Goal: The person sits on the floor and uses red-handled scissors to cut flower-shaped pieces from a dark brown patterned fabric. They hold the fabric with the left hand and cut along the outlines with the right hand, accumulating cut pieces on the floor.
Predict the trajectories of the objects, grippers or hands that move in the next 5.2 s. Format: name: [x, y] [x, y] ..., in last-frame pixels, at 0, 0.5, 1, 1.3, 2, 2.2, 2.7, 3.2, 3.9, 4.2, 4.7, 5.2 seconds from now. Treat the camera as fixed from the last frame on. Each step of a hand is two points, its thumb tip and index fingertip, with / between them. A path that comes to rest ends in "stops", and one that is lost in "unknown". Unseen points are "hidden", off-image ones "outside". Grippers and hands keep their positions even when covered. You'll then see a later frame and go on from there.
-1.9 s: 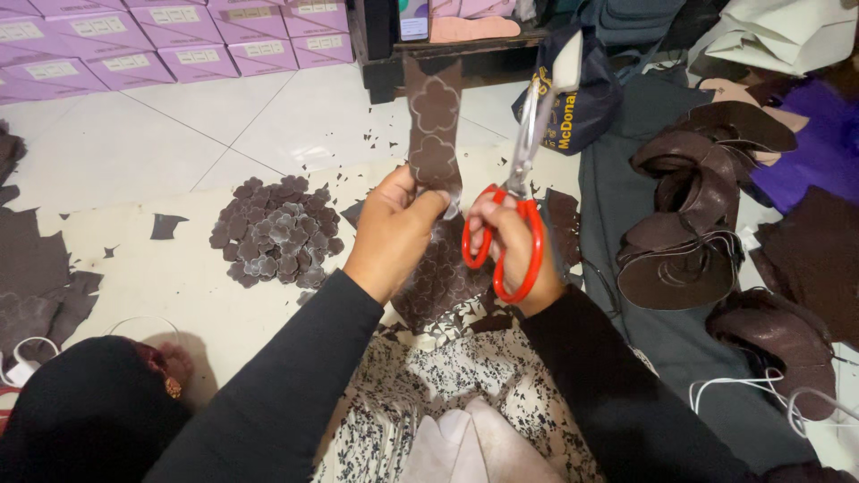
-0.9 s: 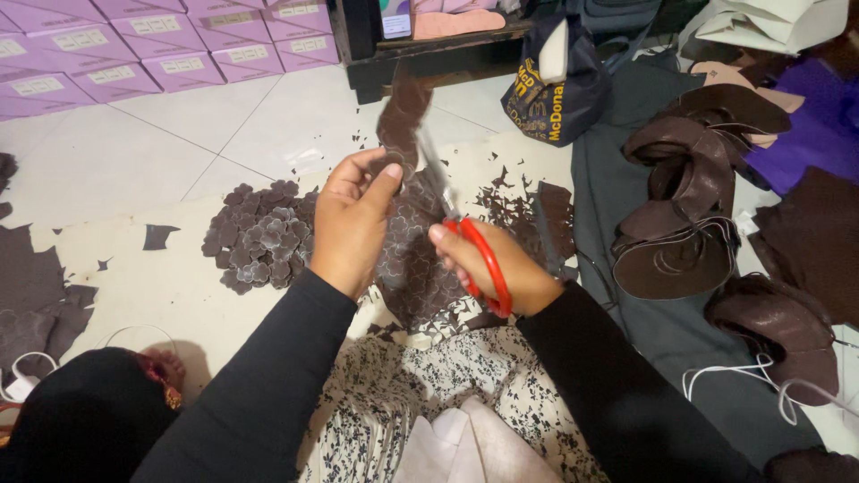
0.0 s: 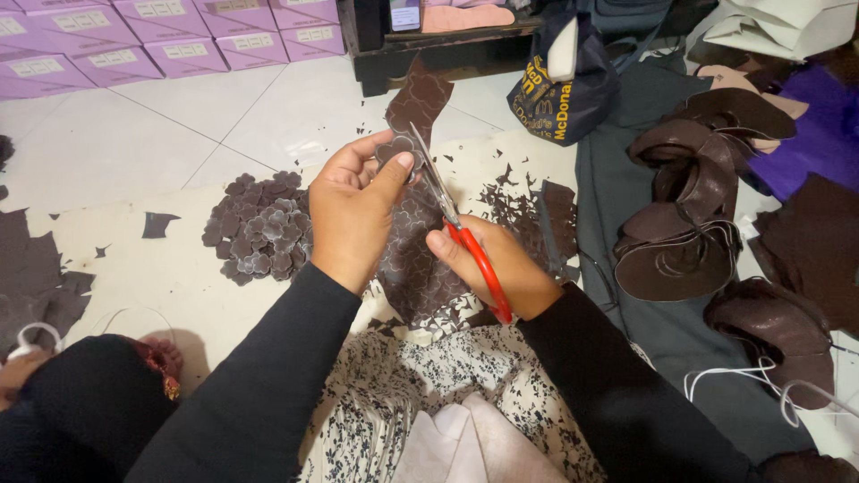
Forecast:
brown fabric strip with flower outlines: [416, 110] [424, 112] [425, 115] [429, 108] [438, 111] [435, 111] [431, 118] [429, 116] [428, 131] [427, 142] [417, 136] [440, 141]
left hand: [406, 159]/[397, 134] [414, 164]/[404, 137] [408, 161]/[402, 135] [412, 162]/[406, 135] [414, 167]/[408, 139] [413, 168]/[407, 141] [410, 168]/[404, 142] [408, 166]/[404, 142] [400, 169]/[378, 151] [396, 172]/[374, 155] [357, 162]/[387, 168] [400, 172]/[406, 180]
right hand: [434, 236]/[448, 256] [436, 232]/[449, 257] [441, 228]/[464, 263] [438, 229]/[439, 253] [436, 233]/[444, 255] [438, 235]/[443, 251] [437, 235]/[450, 260] [442, 232]/[454, 261] [443, 240]/[467, 268] [444, 245]/[467, 271] [445, 243]/[467, 267] [439, 254]/[449, 268]

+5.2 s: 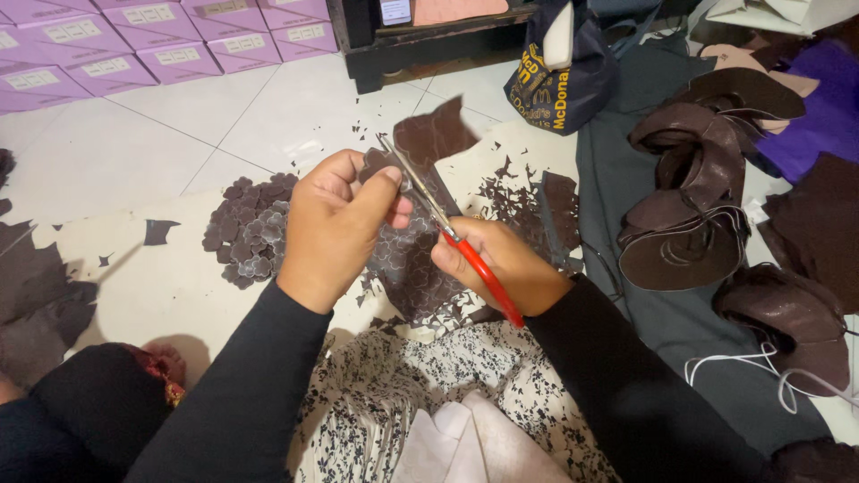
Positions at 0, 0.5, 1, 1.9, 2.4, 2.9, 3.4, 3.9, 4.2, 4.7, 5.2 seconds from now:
red-handled scissors: [448, 229] [449, 228] [446, 235] [448, 228] [448, 228] [444, 234] [463, 218] [482, 198] [484, 196] [493, 199] [495, 200]
brown fabric strip with flower outlines: [429, 138] [417, 139] [407, 129] [417, 96] [413, 113] [419, 121] [448, 113] [473, 105] [477, 104] stops
left hand: [391, 172]/[397, 179] [392, 167]/[399, 172] [379, 173]/[372, 191] [403, 173]/[402, 180] [392, 170]/[394, 174] [382, 173]/[372, 185] [425, 166]/[420, 154] [450, 154]/[452, 151] [453, 151]/[451, 151] [468, 150]/[467, 147] [472, 146]/[471, 155]
right hand: [434, 253]/[446, 267] [434, 244]/[459, 267] [439, 252]/[450, 278] [431, 238]/[440, 262] [432, 242]/[445, 266] [429, 250]/[452, 276] [450, 233]/[457, 254] [470, 211]/[465, 229] [471, 209]/[464, 221] [480, 211]/[473, 220] [482, 211]/[479, 228]

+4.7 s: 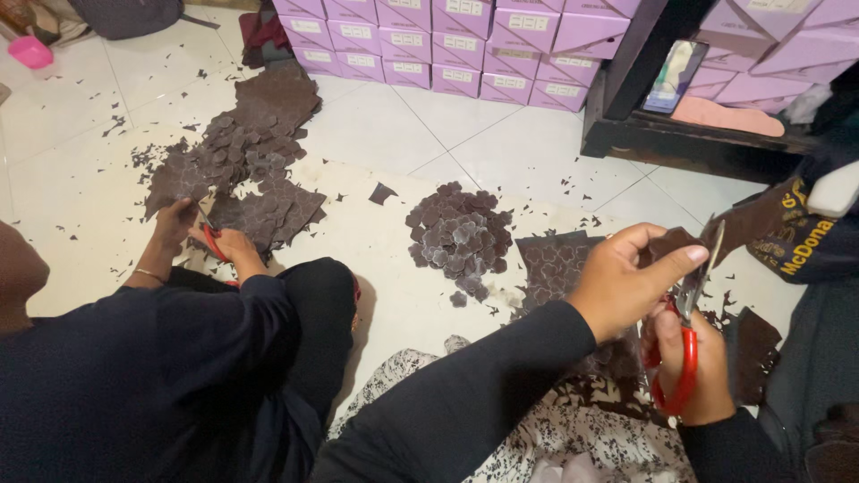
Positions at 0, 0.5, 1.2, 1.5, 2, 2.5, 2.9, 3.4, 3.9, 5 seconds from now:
red-handled scissors: [685, 311] [686, 314] [693, 310] [681, 306] [645, 307] [635, 321] [628, 324] [623, 319] [629, 321] [625, 331]
brown fabric strip with flower outlines: [741, 225] [737, 222] [751, 222] [738, 216] [694, 216] [671, 227] [664, 228] [674, 247] [669, 250] [647, 243]
left hand: [697, 254]/[691, 251] [706, 252]/[693, 260] [712, 252]/[701, 254] [685, 246]/[685, 238] [644, 232]/[649, 235] [622, 229]/[609, 235] [607, 231]/[591, 235] [608, 233]/[601, 242] [609, 241]/[607, 248] [590, 246]/[591, 257]
right hand: [665, 316]/[646, 320] [668, 317]/[648, 330] [672, 310]/[654, 327] [657, 313]/[646, 330] [627, 315]/[614, 343] [627, 328]/[598, 357] [630, 332]/[588, 364] [617, 329]/[582, 347] [620, 330]/[593, 348] [612, 349]/[607, 378]

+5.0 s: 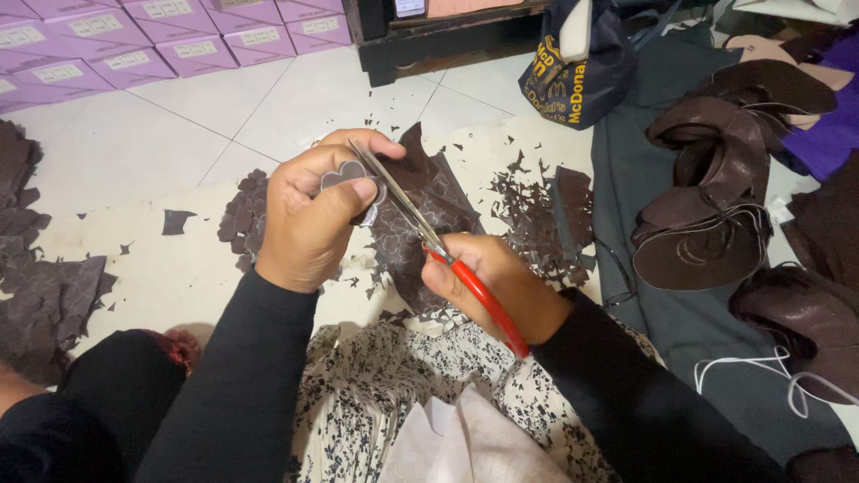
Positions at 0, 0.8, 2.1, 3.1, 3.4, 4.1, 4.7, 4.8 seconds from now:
red-handled scissors: [438, 247] [440, 250] [506, 179] [466, 220] [464, 219] [520, 185] [514, 183] [524, 169]
brown fabric strip with flower outlines: [409, 161] [408, 163] [450, 190] [426, 180] [426, 177] [448, 186] [476, 181] [483, 182]
brown flower-shaped cutout: hidden hidden hidden [395, 168] [394, 166] [418, 176] [441, 189] [433, 182]
left hand: [362, 189]/[370, 198] [357, 188]/[379, 184] [439, 196]/[443, 194] [408, 177]/[411, 178] [411, 171]/[411, 176] [424, 174]/[434, 179] [445, 179]/[454, 184] [437, 174]/[446, 173]
right hand: [427, 271]/[448, 292] [423, 268]/[453, 294] [460, 211]/[476, 202] [451, 237]/[460, 257] [448, 229]/[476, 261] [469, 209]/[494, 199] [474, 208]/[493, 198] [485, 201]/[503, 193]

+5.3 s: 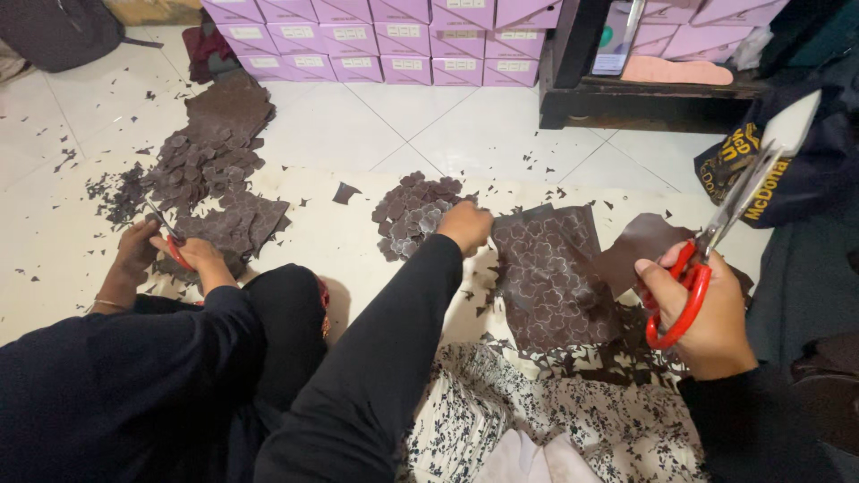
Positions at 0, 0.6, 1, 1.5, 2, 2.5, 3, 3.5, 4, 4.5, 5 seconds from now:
red-handled scissors: [702, 244] [686, 250] [672, 247] [700, 259] [702, 240] [741, 245] [619, 256] [597, 260] stops
brown fabric strip with flower outlines: [639, 250] [624, 254] [614, 249] [629, 249] [597, 252] [597, 216] [532, 184] [535, 176] [544, 178] [535, 174] [531, 161]
left hand: [498, 215]/[493, 228] [437, 151]/[386, 149] [572, 233]/[553, 193] [620, 272]/[638, 213] [582, 264]/[607, 253] [599, 248]/[581, 240] [568, 200]/[575, 207] [576, 203]/[577, 214] [588, 201]/[587, 207] [580, 201]/[568, 218] [573, 193]/[568, 186]
right hand: [644, 266]/[666, 263] [628, 267]/[651, 268] [623, 267]/[643, 263] [641, 271]/[655, 268] [628, 249]/[650, 244] [647, 244]/[677, 244] [573, 274]/[588, 282] [568, 270]/[571, 288] [586, 256]/[581, 295] [588, 261]/[588, 304] [583, 266]/[579, 300]

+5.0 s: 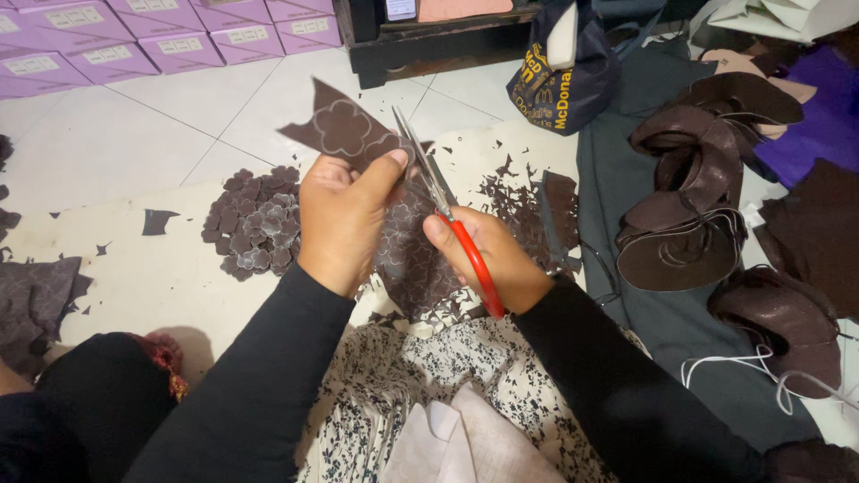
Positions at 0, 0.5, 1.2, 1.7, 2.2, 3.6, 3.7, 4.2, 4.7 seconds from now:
brown fabric strip with flower outlines: [348, 133] [352, 129] [359, 118] [373, 104] [381, 105] [384, 105] stops
left hand: [399, 154]/[393, 149] [401, 158]/[393, 147] [398, 157]/[387, 139] [398, 154]/[408, 155] [398, 158]/[405, 160] [393, 157]/[400, 158] [392, 158]/[399, 162] stops
right hand: [431, 221]/[442, 251] [434, 219]/[449, 250] [433, 220]/[443, 248] [433, 221]/[440, 249] [429, 222]/[434, 251] [436, 227]/[464, 259] [435, 227]/[464, 258] [433, 229]/[456, 259] [436, 229]/[463, 259]

